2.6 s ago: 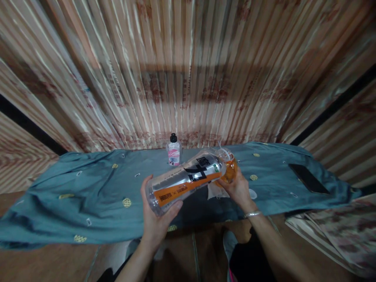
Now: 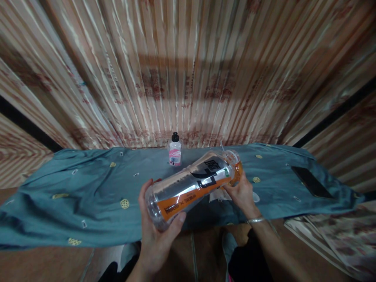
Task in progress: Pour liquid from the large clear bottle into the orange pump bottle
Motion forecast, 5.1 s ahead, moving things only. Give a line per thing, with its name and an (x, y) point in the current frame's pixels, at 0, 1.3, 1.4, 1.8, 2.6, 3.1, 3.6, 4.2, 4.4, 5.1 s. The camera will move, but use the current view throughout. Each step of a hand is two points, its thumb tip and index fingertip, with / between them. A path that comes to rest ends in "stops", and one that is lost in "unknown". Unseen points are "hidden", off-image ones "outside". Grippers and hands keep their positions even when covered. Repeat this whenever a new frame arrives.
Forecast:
left hand: (182, 207)/(151, 182) (183, 204)/(153, 180) (183, 205)/(153, 181) (182, 211)/(151, 184) (186, 215)/(152, 182) stops

